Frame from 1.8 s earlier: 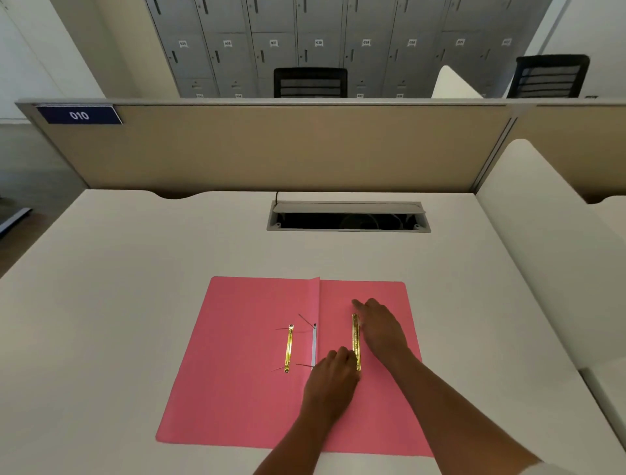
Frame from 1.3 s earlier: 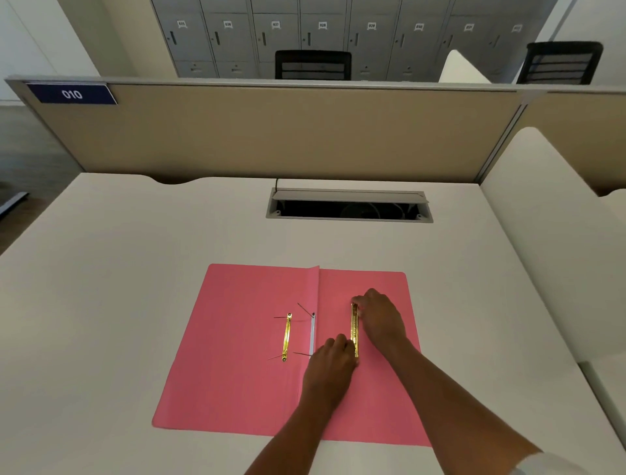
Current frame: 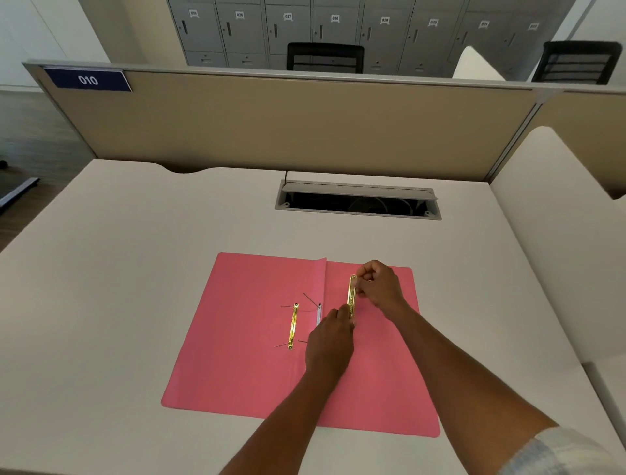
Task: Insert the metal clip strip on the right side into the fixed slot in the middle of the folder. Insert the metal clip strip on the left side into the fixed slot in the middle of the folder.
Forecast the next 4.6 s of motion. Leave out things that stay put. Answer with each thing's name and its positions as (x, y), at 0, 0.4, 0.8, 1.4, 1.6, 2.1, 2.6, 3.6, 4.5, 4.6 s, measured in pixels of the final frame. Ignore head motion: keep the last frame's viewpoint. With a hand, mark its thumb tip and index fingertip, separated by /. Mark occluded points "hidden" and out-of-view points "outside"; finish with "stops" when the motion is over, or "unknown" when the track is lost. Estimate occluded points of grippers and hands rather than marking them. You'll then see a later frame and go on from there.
gold metal clip strip: (351, 297) (323, 280) (291, 303) (292, 318) (296, 320) (299, 321) (303, 319) (306, 318) (310, 320) (312, 321)
left hand: (349, 318)/(348, 310) (319, 292)/(323, 295) (286, 308)/(293, 308) (291, 324)/(292, 326) (293, 324)/(295, 327) (299, 325)/(299, 328) (301, 324)/(301, 327) (303, 323)/(304, 326) (308, 323)/(308, 327) (310, 324)/(310, 327)
right hand: (354, 282)/(360, 277) (327, 265)/(331, 259) (321, 307)/(318, 305) (308, 348)/(306, 343) (309, 346)/(306, 343) (307, 347)/(304, 343) (317, 305)/(315, 293) (310, 306)/(307, 302) (316, 314)/(315, 321) (316, 318)/(316, 326)

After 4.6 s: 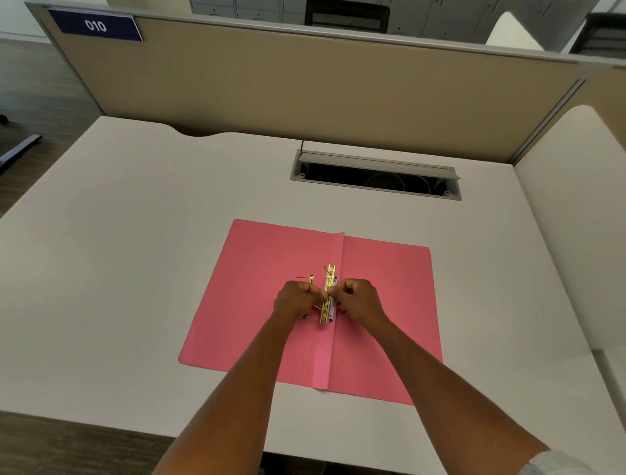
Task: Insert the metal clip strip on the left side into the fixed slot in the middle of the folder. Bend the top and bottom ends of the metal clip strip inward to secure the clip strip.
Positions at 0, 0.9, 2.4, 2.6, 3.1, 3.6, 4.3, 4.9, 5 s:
left hand: (326, 296)/(325, 300) (333, 305)/(329, 298) (332, 299)/(336, 275) stops
right hand: (332, 291)/(332, 298) (337, 298)/(342, 304) (334, 273)/(334, 271) (337, 272)/(338, 270) (348, 274)/(347, 272) (342, 273)/(343, 270) (345, 267)/(348, 265) (335, 324)/(332, 316) (330, 326)/(329, 318)

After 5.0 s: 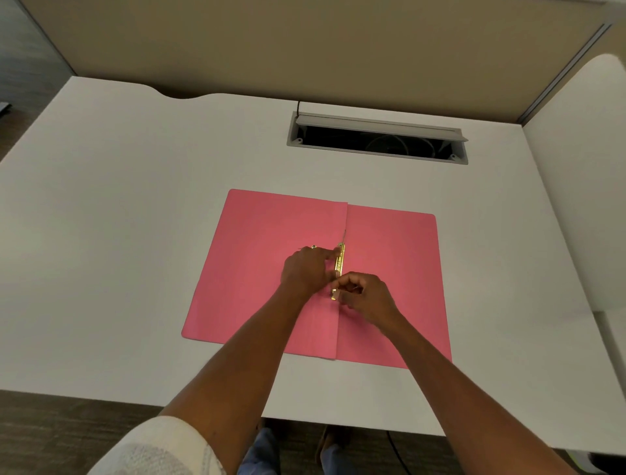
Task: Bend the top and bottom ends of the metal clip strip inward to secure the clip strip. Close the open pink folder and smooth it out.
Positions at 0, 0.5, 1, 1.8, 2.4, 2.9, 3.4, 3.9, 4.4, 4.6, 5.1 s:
left hand: (336, 271)/(337, 248) (338, 272)/(338, 248) (337, 271)/(338, 248) (334, 288)/(336, 247) (335, 288)/(335, 248) (335, 288)/(336, 248) (335, 287)/(336, 247) (333, 280)/(333, 256) (245, 254)/(235, 242) (237, 253)/(218, 249) (205, 229)/(206, 252)
right hand: (335, 296)/(334, 288) (347, 299)/(337, 294) (337, 300)/(331, 296) (348, 300)/(337, 299) (343, 307)/(338, 303) (335, 321)/(335, 309) (362, 299)/(370, 277) (369, 279)/(393, 254) stops

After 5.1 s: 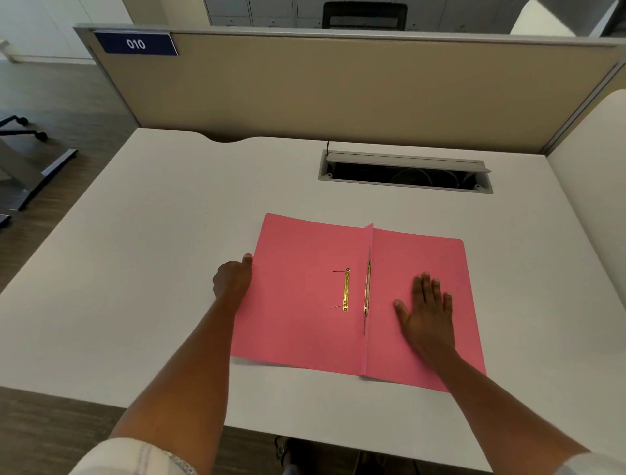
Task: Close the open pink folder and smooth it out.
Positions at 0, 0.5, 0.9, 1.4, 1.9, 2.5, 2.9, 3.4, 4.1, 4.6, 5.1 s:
pink folder: (360, 300) (359, 296) (383, 299) (414, 300) (420, 307) (420, 306) (420, 306) (412, 303) (322, 257) (281, 211) (276, 191)
left hand: (247, 255)/(247, 276) (273, 246)/(282, 259) (332, 262)/(336, 269) (394, 279)/(375, 262) (395, 315)/(380, 274) (397, 315)/(378, 276) (390, 303)/(361, 283) (372, 282)/(363, 278) (280, 243)/(275, 243) (238, 203)/(239, 199) (238, 183)/(239, 178)
right hand: (400, 301)/(422, 278) (399, 301)/(421, 277) (400, 301)/(425, 276) (442, 309)/(462, 283) (475, 322)/(487, 291) (472, 312)/(488, 291) (462, 314)/(486, 292) (450, 310)/(474, 292) (367, 253)/(378, 240) (321, 207)/(320, 196) (311, 191)/(312, 182)

